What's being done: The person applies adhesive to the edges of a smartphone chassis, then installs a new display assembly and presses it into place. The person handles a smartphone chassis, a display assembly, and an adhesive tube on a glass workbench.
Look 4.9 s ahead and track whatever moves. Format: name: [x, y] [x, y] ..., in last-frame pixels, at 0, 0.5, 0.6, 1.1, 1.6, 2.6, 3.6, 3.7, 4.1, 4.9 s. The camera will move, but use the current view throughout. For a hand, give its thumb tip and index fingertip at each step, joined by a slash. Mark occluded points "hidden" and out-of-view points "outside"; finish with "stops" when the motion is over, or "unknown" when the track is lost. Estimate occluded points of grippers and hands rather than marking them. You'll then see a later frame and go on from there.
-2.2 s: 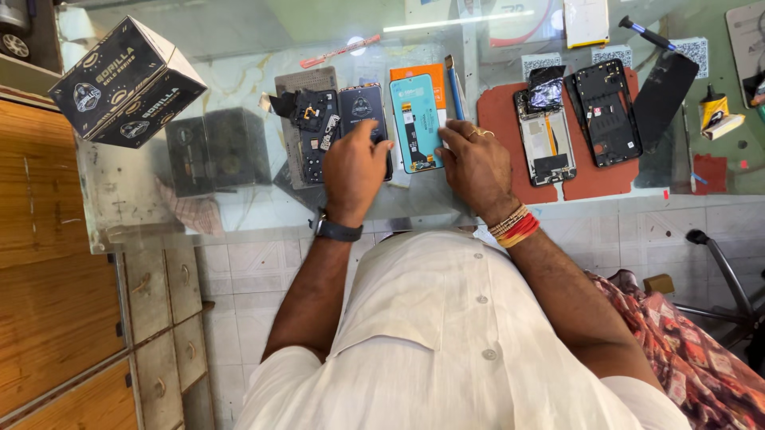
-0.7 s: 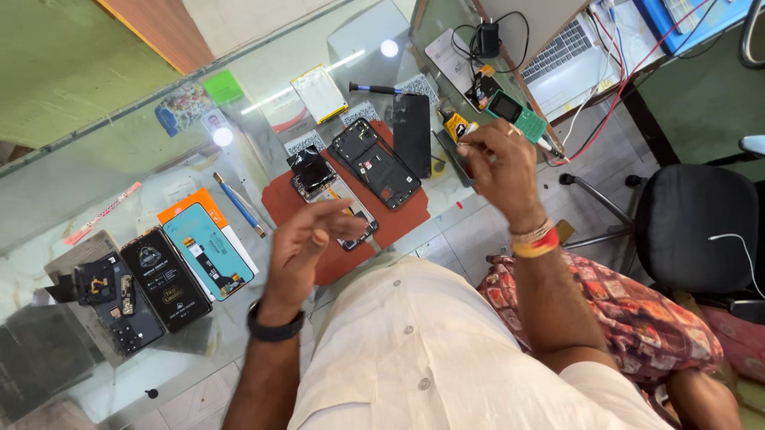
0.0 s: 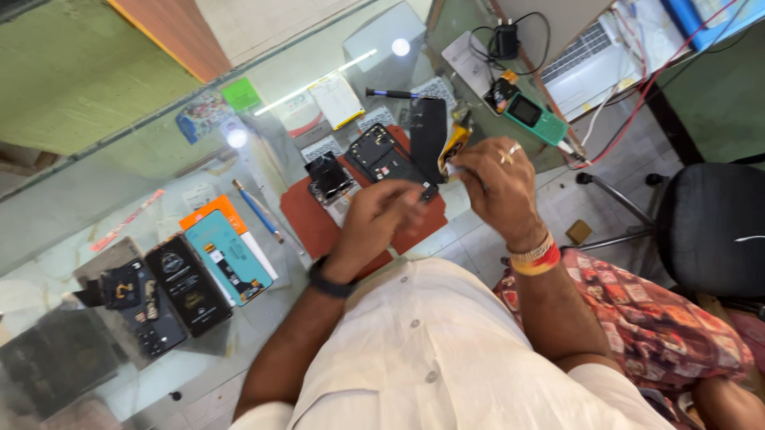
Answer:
yellow adhesive tube with black nozzle: [455, 142] [429, 175] [427, 178] [431, 183] [437, 209] [434, 201] [425, 189] [428, 189] [433, 192] [416, 189]
left hand: [411, 196]/[420, 192] [417, 186]/[423, 193] [417, 188]/[420, 195] [422, 200]/[430, 175] [422, 202]/[429, 200] [427, 204]/[425, 213] [412, 197]/[423, 206] [410, 197]/[422, 204] [418, 203]/[428, 204] [405, 196]/[406, 198]
right hand: [456, 172]/[459, 164] [420, 216]/[423, 207] [417, 220]/[419, 212] [428, 204]/[447, 192] [433, 205]/[438, 206] [434, 202]/[430, 199] [427, 203]/[439, 190] [428, 203]/[436, 180] [428, 206]/[430, 203] [420, 208]/[429, 193]

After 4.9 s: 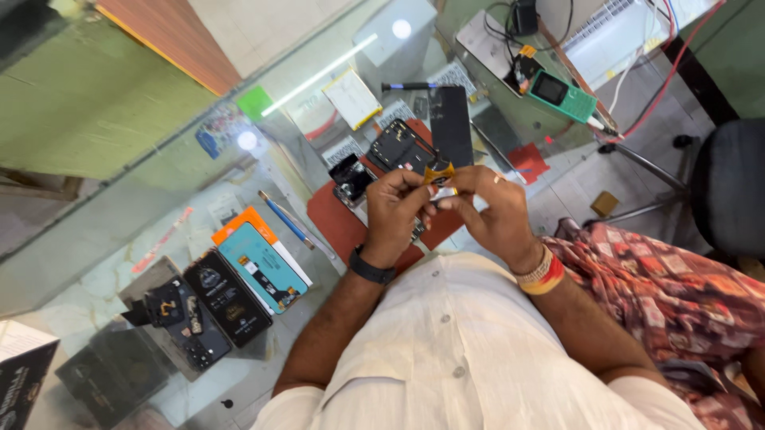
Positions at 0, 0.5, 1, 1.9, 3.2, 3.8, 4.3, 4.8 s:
left hand: [428, 186]/[429, 187] [445, 193]/[446, 186] [441, 197]/[443, 193] [429, 189]/[441, 185] [418, 171]/[417, 158] [413, 174]/[412, 166] [415, 176]/[413, 172] [417, 187]/[423, 178]
right hand: [446, 197]/[454, 180] [463, 187]/[465, 184] [457, 191]/[479, 166] [439, 194]/[442, 173] [450, 174]/[454, 161] [451, 172]/[456, 164] [453, 179]/[458, 169] [458, 188]/[451, 182]

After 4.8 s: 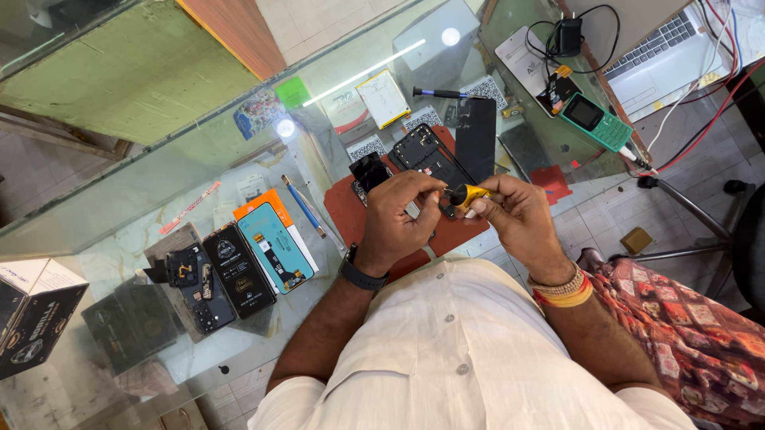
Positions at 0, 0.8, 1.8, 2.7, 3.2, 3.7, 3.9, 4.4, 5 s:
yellow adhesive tube with black nozzle: [470, 197] [473, 206] [498, 195] [475, 223] [470, 220] [470, 221] [472, 220] [470, 219] [446, 226]
silver and black smartphone chassis: [366, 189] [366, 189] [366, 189] [397, 216] [399, 216] [403, 208] [401, 205] [393, 208] [398, 237]
left hand: [434, 194]/[441, 186] [437, 193]/[437, 187] [362, 288]/[345, 299] [395, 174]/[363, 151] [405, 171]/[386, 191] [400, 173]/[376, 159] [393, 170]/[373, 160] [391, 172]/[380, 158] [404, 193]/[384, 191]
right hand: [476, 201]/[471, 194] [476, 206]/[468, 203] [509, 191]/[497, 189] [484, 225]/[472, 223] [479, 222]/[468, 222] [478, 223]/[465, 221] [480, 222]/[468, 219] [478, 222]/[465, 222] [456, 227]/[442, 220]

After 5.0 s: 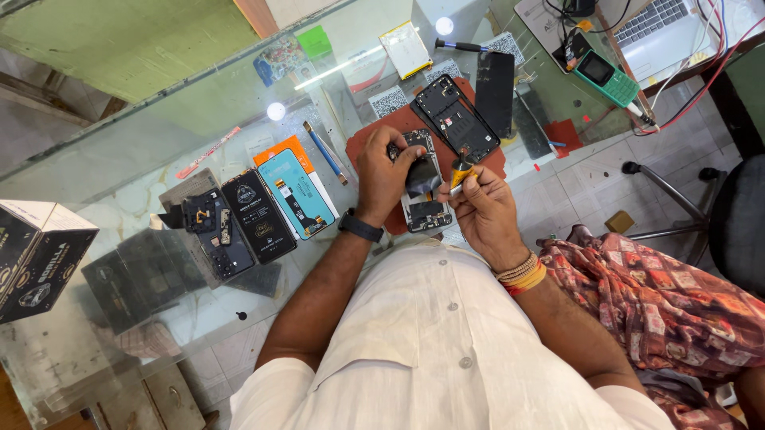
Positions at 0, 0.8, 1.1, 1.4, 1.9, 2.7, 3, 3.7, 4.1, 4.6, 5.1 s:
yellow adhesive tube with black nozzle: [461, 177] [430, 204] [441, 199] [443, 184] [438, 172] [452, 148] [450, 137] [439, 115] [436, 112] [408, 97] [402, 101]
silver and black smartphone chassis: [421, 180] [403, 199] [398, 195] [390, 181] [396, 175] [403, 150] [398, 150] [388, 145] [388, 148] [389, 145] [396, 146]
left hand: [420, 147]/[401, 145] [416, 170]/[385, 168] [407, 166]/[384, 152] [385, 154]/[377, 139] [374, 153]/[372, 133] [356, 122]/[386, 109] [347, 116]/[396, 102] [342, 115]/[365, 105] [344, 117]/[368, 109] [343, 112]/[363, 102] [348, 115]/[365, 98]
right hand: [472, 177]/[457, 172] [435, 210]/[426, 206] [450, 202]/[438, 197] [453, 189]/[440, 187] [450, 173]/[440, 172] [459, 149]/[449, 148] [453, 140]/[447, 137] [436, 118]/[430, 116] [437, 117]/[432, 110] [410, 100]/[407, 101] [403, 106]/[402, 103]

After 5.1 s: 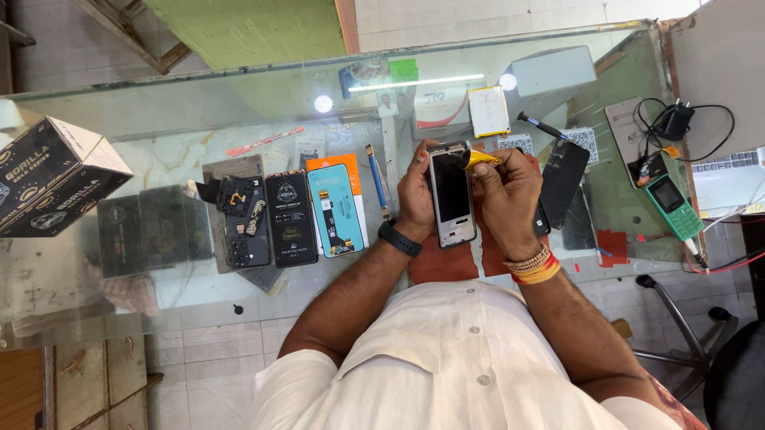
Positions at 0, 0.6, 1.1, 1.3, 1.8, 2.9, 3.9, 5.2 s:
yellow adhesive tube with black nozzle: [479, 159] [467, 153] [449, 159] [446, 160] [447, 161] [448, 162] [450, 163] [456, 164]
right hand: [479, 163]/[479, 160] [469, 158]/[474, 154] [450, 165]/[457, 153] [449, 166]/[455, 157] [448, 167]/[455, 159] [450, 169]/[458, 159] [454, 170]/[460, 161] [458, 171]/[466, 163]

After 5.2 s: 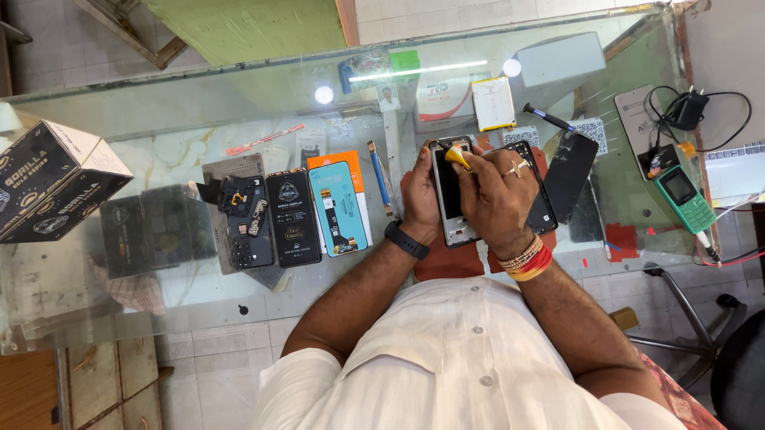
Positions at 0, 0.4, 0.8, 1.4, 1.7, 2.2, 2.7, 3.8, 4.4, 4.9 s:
yellow adhesive tube with black nozzle: [457, 156] [459, 155] [459, 156] [461, 156] [460, 156] [473, 155] [462, 157] [460, 160] [459, 161] [457, 166]
left hand: [422, 149]/[450, 142] [422, 150]/[450, 143] [422, 149]/[450, 145] [423, 150]/[450, 145] [423, 151]/[450, 145] [419, 149]/[454, 146] [427, 147]/[462, 147] [427, 147]/[465, 149] [428, 148]/[460, 150] [428, 148]/[457, 151]
right hand: [459, 163]/[467, 155] [461, 163]/[468, 154] [462, 163]/[469, 153] [465, 163]/[472, 153] [464, 163]/[470, 155] [476, 163]/[482, 155] [463, 165]/[472, 155] [460, 168]/[470, 158] [460, 170]/[470, 160] [458, 174]/[466, 164]

